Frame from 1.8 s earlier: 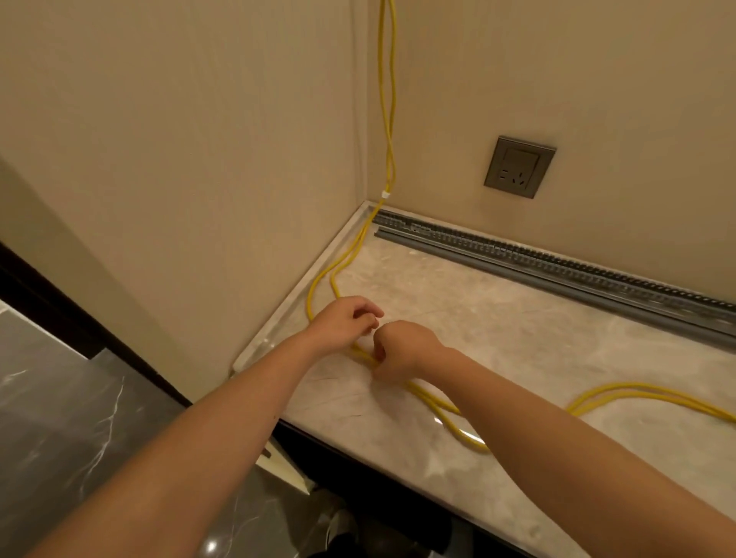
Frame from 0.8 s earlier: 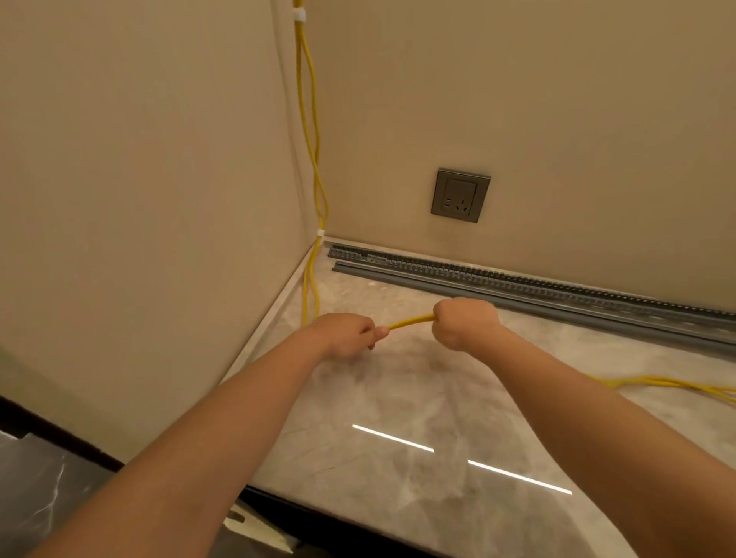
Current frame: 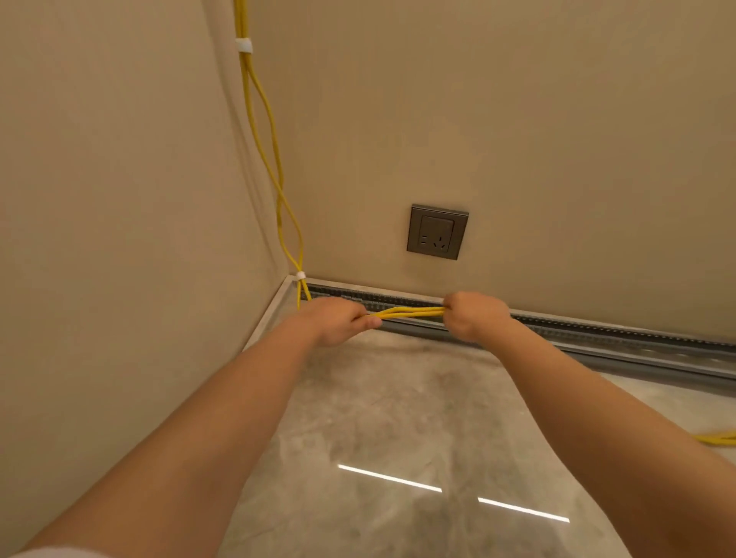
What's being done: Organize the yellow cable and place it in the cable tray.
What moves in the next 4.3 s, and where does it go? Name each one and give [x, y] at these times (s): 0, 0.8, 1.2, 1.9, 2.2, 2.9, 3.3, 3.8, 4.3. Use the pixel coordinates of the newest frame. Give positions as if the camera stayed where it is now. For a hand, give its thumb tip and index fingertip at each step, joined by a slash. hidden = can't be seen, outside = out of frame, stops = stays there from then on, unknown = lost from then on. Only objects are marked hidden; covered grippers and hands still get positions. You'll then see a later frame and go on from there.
yellow cable: [414, 312] [374, 291] [372, 298] [367, 299] [366, 299] [364, 298] [366, 300] [379, 304] [399, 302]
left hand: [381, 318]/[352, 329] [345, 281]/[336, 278] [341, 289]/[338, 286] [326, 297]/[330, 297] [339, 304]/[337, 291] [298, 279]/[306, 279] [303, 292]/[305, 287] [370, 298]/[370, 298] [363, 294]/[366, 295]
right hand: [448, 313]/[447, 319] [384, 289]/[398, 294] [385, 297]/[395, 299] [388, 294]/[392, 292] [388, 294]/[390, 293] [387, 293]/[386, 292] [387, 297]/[384, 295] [390, 297]/[381, 299] [414, 299]/[421, 304]

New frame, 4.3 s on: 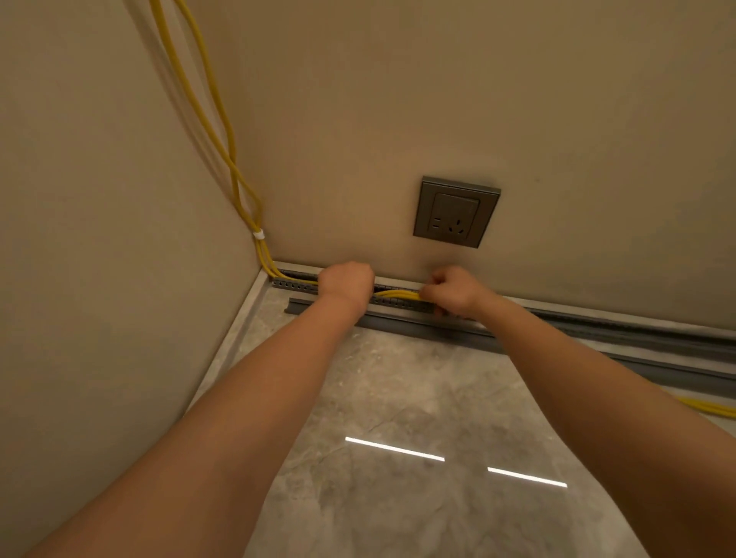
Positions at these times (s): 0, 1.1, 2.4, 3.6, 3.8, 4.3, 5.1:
yellow cable: [403, 295] [435, 300] [489, 311] [533, 316] [549, 318] [561, 324] [597, 328]
left hand: [358, 285]/[362, 284] [412, 302]/[413, 299] [467, 311]/[470, 309] [491, 313]/[489, 311] [536, 321]/[535, 314] [548, 324]/[539, 321] [538, 329]/[545, 329]
right hand: [421, 293]/[430, 300] [441, 297]/[447, 288] [496, 307]/[499, 297] [560, 311]/[558, 312] [564, 313]/[554, 310] [570, 315]/[567, 305] [627, 328]/[641, 338]

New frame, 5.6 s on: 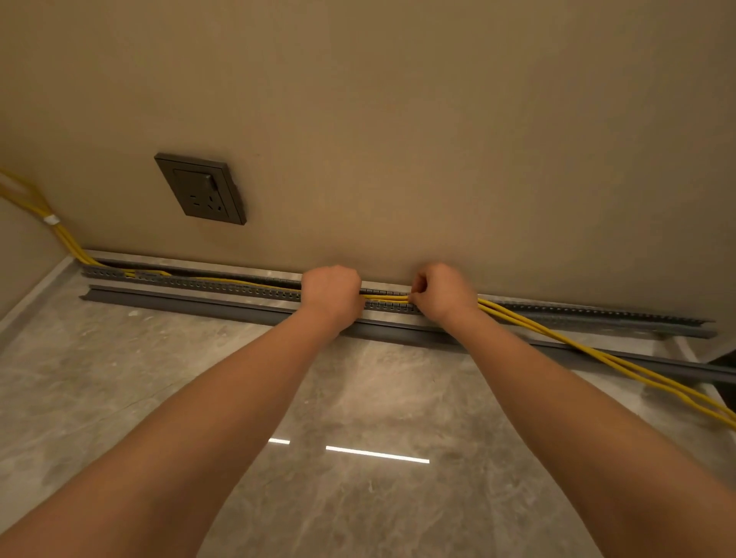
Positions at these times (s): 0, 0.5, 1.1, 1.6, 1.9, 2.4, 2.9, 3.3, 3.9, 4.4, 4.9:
yellow cable: [385, 299] [391, 322] [384, 337] [382, 338] [364, 336] [363, 337] [391, 343] [409, 343] [422, 350] stops
gray slotted cable tray: [389, 304] [392, 320] [376, 330] [368, 331] stops
left hand: [352, 289]/[345, 291] [373, 313]/[382, 309] [382, 338]/[401, 333] [386, 336]/[391, 338] [400, 342]/[404, 341] [396, 341]/[401, 338] [466, 349]/[465, 347] [473, 353]/[469, 346] [485, 360]/[489, 362] [532, 343]/[523, 343] [552, 355]/[553, 349]
right hand: [414, 293]/[414, 297] [416, 319]/[410, 323] [414, 336]/[410, 339] [428, 338]/[448, 344] [457, 341]/[471, 349] [479, 346]/[492, 345] [495, 345]/[498, 356] [496, 351]/[509, 346] [559, 356]/[569, 355] [559, 364]/[558, 361] [577, 365]/[574, 352]

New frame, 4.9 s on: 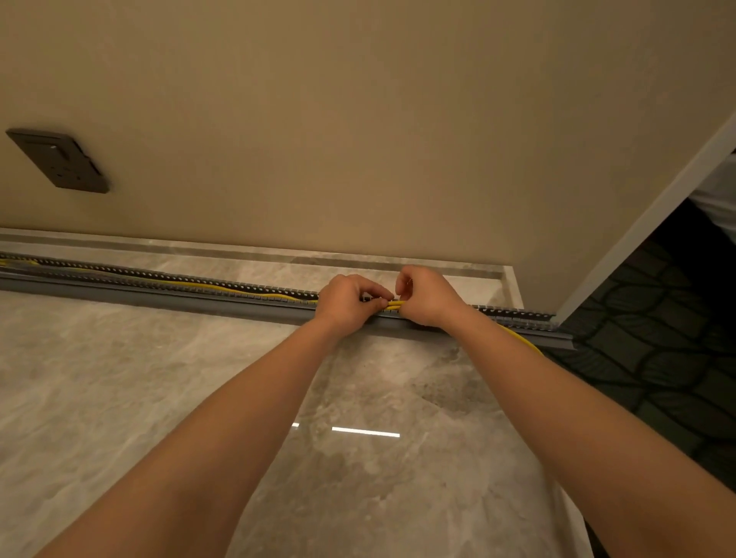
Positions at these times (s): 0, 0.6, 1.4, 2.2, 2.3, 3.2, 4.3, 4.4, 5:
yellow cable: [265, 296] [274, 296] [283, 298] [310, 301] [316, 302] [338, 301] [367, 306] [368, 307] [373, 306]
left hand: [388, 300]/[391, 295] [397, 297]/[395, 298] [437, 306]/[438, 304] [441, 304]/[444, 305] [440, 304]/[443, 303] [481, 301]/[486, 300] [467, 304]/[473, 304] [464, 304]/[470, 307] [491, 296]/[481, 298]
right hand: [405, 307]/[400, 295] [435, 314]/[438, 304] [445, 309]/[444, 309] [492, 325]/[496, 314] [493, 325]/[500, 311] [484, 308]/[488, 306] [531, 324]/[527, 313] [545, 319]/[537, 315] [532, 308]/[523, 308]

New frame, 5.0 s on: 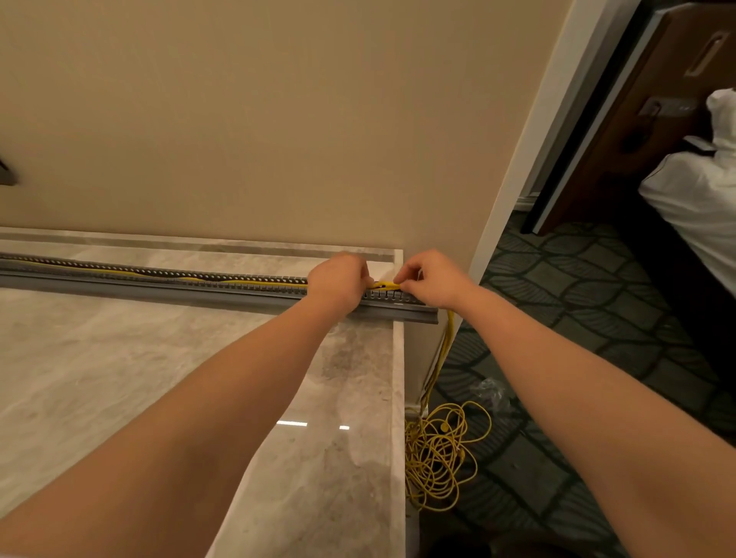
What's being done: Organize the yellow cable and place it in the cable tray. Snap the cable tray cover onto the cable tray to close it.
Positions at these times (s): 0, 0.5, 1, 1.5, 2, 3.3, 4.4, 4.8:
yellow cable: [253, 284] [257, 282] [258, 284] [258, 283] [423, 352] stops
long gray cable tray cover: [186, 296] [186, 296] [186, 296] [186, 296] [186, 296] [196, 264] [213, 270] [209, 267]
left hand: [367, 274]/[361, 276] [387, 280]/[368, 281] [384, 280]/[367, 279] [384, 282]/[365, 280] [378, 287]/[376, 279] [369, 264]/[379, 261] [373, 280]/[390, 263] [361, 285]/[390, 270]
right hand: [402, 283]/[396, 284] [410, 290]/[388, 292] [410, 287]/[413, 291] [426, 283]/[414, 288] [404, 288]/[406, 293] [421, 270]/[409, 262] [415, 303]/[412, 288] [417, 302]/[405, 289]

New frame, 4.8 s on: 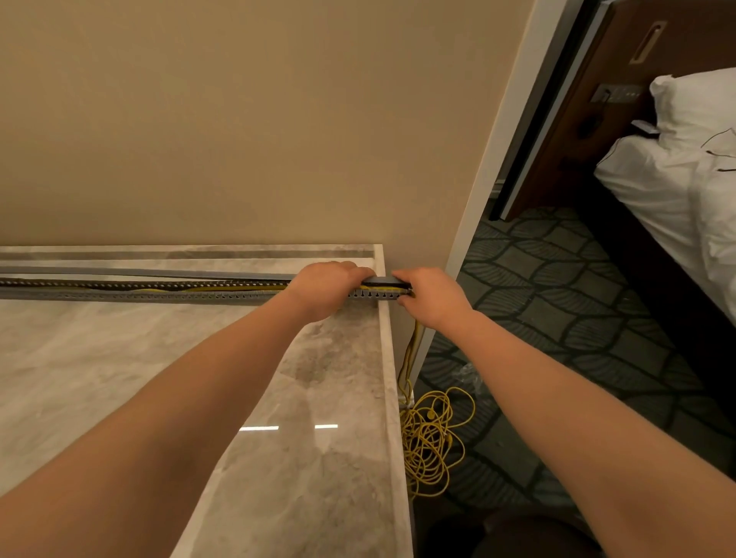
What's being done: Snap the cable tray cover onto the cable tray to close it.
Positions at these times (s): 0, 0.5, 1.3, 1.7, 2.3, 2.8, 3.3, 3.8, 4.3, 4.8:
gray slotted cable tray: [178, 295] [178, 295] [178, 295] [178, 295] [178, 295] [194, 281] [196, 279] [187, 284] [124, 329] [21, 335]
long gray cable tray cover: [178, 275] [178, 281] [180, 282] [185, 282] [184, 280] [188, 265] [191, 265] [185, 273] [151, 290] [105, 289]
left hand: [344, 283]/[372, 266] [382, 290]/[382, 271] [382, 291]/[391, 266] [382, 287]/[392, 268] [381, 288]/[384, 284] [383, 289]/[382, 269] [384, 283]/[380, 265] [381, 287]/[378, 272] [359, 294]/[368, 276] [275, 298]/[285, 283]
right hand: [401, 296]/[388, 284] [399, 298]/[398, 287] [402, 294]/[397, 288] [401, 294]/[396, 286] [404, 291]/[396, 281] [395, 285]/[394, 277] [398, 284]/[395, 276] [396, 286]/[397, 281] [402, 298]/[407, 302] [327, 305]/[321, 298]

